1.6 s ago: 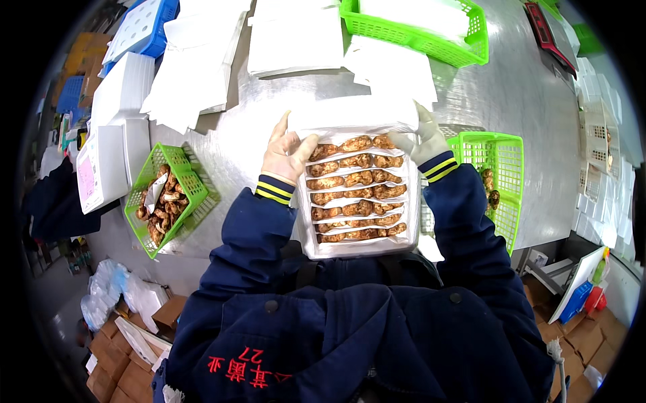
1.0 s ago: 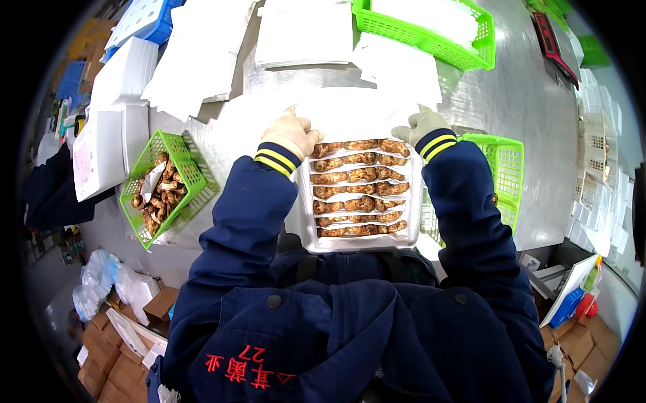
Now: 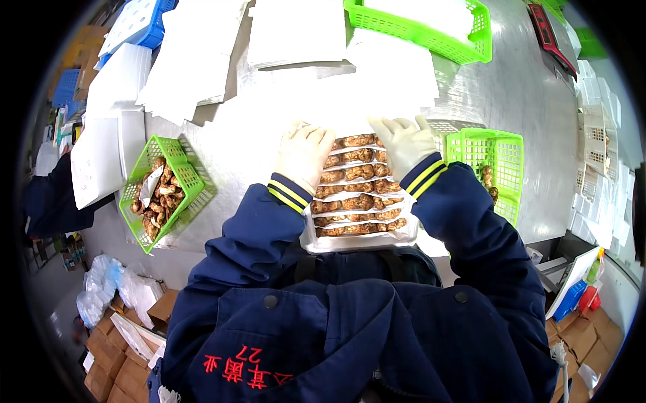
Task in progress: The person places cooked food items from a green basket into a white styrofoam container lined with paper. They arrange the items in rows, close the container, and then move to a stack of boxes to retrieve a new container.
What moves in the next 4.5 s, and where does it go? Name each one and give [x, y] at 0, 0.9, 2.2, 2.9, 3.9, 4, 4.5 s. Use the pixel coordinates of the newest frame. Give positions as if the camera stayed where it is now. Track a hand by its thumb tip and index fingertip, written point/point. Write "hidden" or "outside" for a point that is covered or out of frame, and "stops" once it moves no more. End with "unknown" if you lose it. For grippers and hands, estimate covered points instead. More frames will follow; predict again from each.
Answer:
brown mushroom: hidden [487, 169] [316, 127] [325, 127] hidden hidden [325, 131]
brown mushroom: hidden hidden [493, 197] [374, 126] [352, 128] stops
brown mushroom: hidden hidden [480, 208] hidden [484, 200] [483, 196] [380, 129]
left hand: [322, 147]/[332, 130] [301, 151]/[326, 127] [306, 128]/[310, 114] [313, 139]/[326, 122] [321, 136]/[337, 117] [320, 137]/[336, 117] [320, 127]/[331, 111]
right hand: [394, 148]/[374, 117] [482, 168]/[486, 153] [517, 181]/[521, 168] [383, 130]/[364, 113] [486, 199]/[490, 190] [483, 199]/[487, 189] [393, 138]/[380, 117]

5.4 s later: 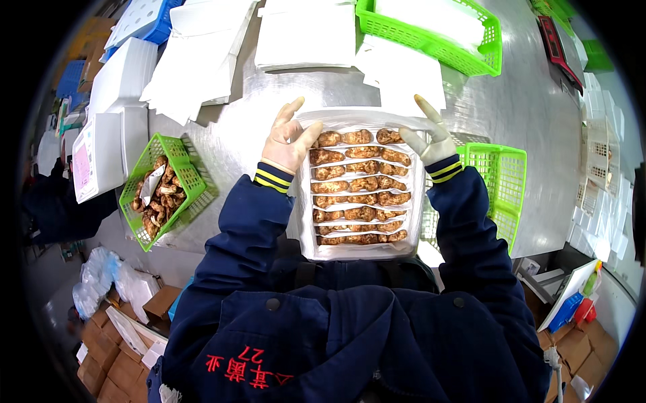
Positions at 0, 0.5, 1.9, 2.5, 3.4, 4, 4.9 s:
brown mushroom: [490, 217] [490, 217] [490, 217] [490, 217] [354, 132] [340, 126] [347, 124]
left hand: [317, 128]/[316, 127] [323, 122]/[306, 123] [344, 139]/[341, 124] [306, 140]/[316, 118] [317, 145]/[320, 130] [319, 145]/[322, 130] [315, 144]/[325, 121]
right hand: [399, 136]/[402, 123] [395, 125]/[407, 125] [393, 144]/[387, 128] [505, 219]/[505, 218] [362, 138]/[359, 123] [365, 129]/[350, 113] [500, 210]/[501, 206]

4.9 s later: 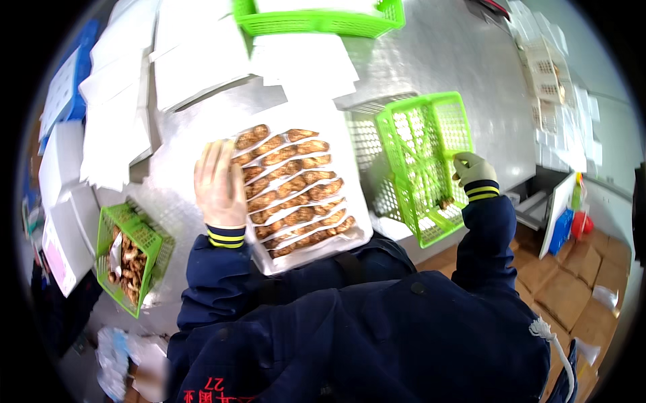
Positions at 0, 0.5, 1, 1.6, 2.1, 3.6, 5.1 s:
white paper liner: [292, 185] [292, 185] [292, 185] [292, 185] [292, 185] [292, 185] [295, 170]
brown mushroom: [445, 203] [436, 198] [318, 127] [299, 120] stops
left hand: [233, 165]/[233, 140] [235, 165]/[236, 141] [239, 161]/[237, 140] [254, 165]/[261, 143] [256, 163]/[261, 137] [281, 149]/[264, 125] [234, 217]/[206, 214]
right hand: [452, 162]/[452, 158] [441, 200]/[445, 197] [313, 129]/[322, 121] [320, 129]/[297, 121] [321, 118]/[296, 122] [289, 160]/[290, 133] [363, 165]/[363, 146]

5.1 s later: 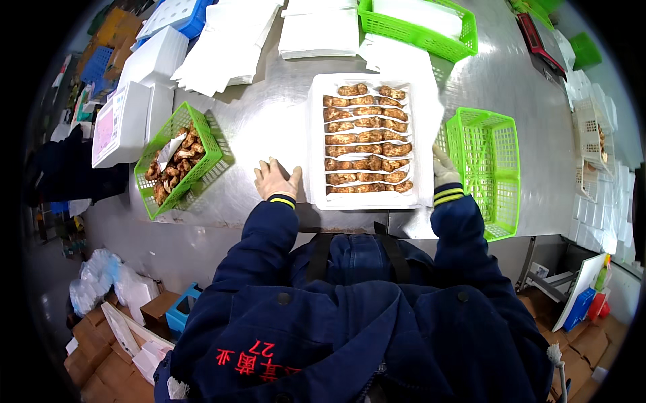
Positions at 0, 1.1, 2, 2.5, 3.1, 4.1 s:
white paper liner: [369, 143] [314, 145] [367, 130] [373, 142] [373, 143] [366, 138]
left hand: [297, 170]/[271, 158] [277, 164]/[276, 166] [402, 163]/[404, 157] [380, 164]/[384, 124] [363, 147]/[368, 118] [340, 185]/[329, 164]
right hand: [426, 159]/[429, 145] [334, 125]/[330, 100] [432, 131]/[442, 114] [399, 189]/[413, 143] [384, 140]/[390, 109] [420, 176]/[418, 167]

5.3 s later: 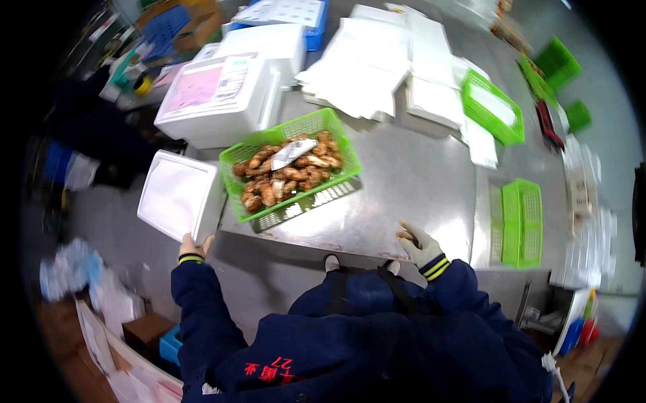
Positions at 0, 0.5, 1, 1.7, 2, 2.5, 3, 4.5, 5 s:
white foam box packed with mushrooms: [182, 197] [179, 196] [198, 199] stops
white paper liner: [177, 196] [175, 193] [196, 190] [196, 190] [196, 190] [196, 190] [196, 190] hidden hidden
green plastic basket, nearly empty: [522, 223] [522, 223] [522, 223] [543, 255] [541, 244] [533, 230] [532, 229] [537, 224] [537, 224]
green plastic basket full of mushrooms with a label: [290, 165] [290, 165] [292, 162] [382, 180] [479, 197] [532, 210] [529, 225] [546, 225] [546, 225]
left hand: [212, 239]/[197, 237] [184, 218]/[184, 228] [272, 170]/[276, 172] [353, 206]/[354, 203] [451, 205]/[450, 199] [515, 204]/[510, 201] [517, 206]/[509, 205] [553, 329]/[546, 331] [560, 312]/[557, 310]
right hand: [403, 241]/[403, 223] [423, 275]/[425, 262] [513, 264]/[495, 268] [517, 286]/[515, 279] [523, 278]/[521, 273] [525, 263]/[515, 266] [538, 257]/[536, 252] [565, 325]/[567, 314] [575, 305]/[574, 299]

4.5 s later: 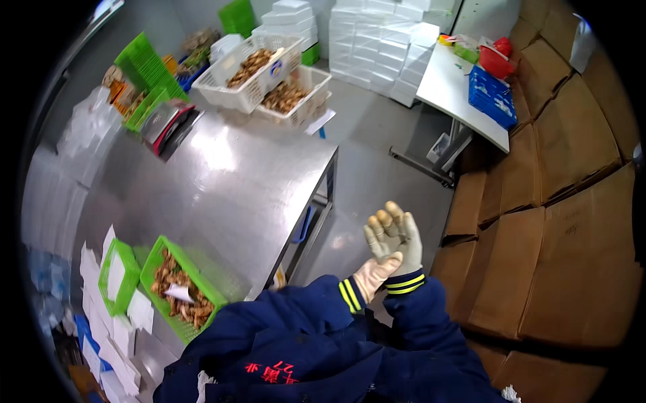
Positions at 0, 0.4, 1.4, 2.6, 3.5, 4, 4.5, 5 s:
empty white foam box: hidden [419, 1] [419, 1] outside [253, 13] [286, 101] [345, 283] [307, 401]
left hand: [397, 259]/[405, 256] [404, 175]/[403, 173] [341, 72]/[343, 75] [349, 61]/[348, 65] [356, 117]/[352, 123] [414, 207]/[411, 216] [378, 228]/[375, 250] [338, 371]/[337, 380]
right hand: [412, 216]/[387, 203] [402, 139]/[391, 133] [410, 39]/[405, 39] outside [282, 29]/[276, 22] [315, 98]/[311, 97] [360, 229]/[364, 246] [186, 287]/[165, 264]

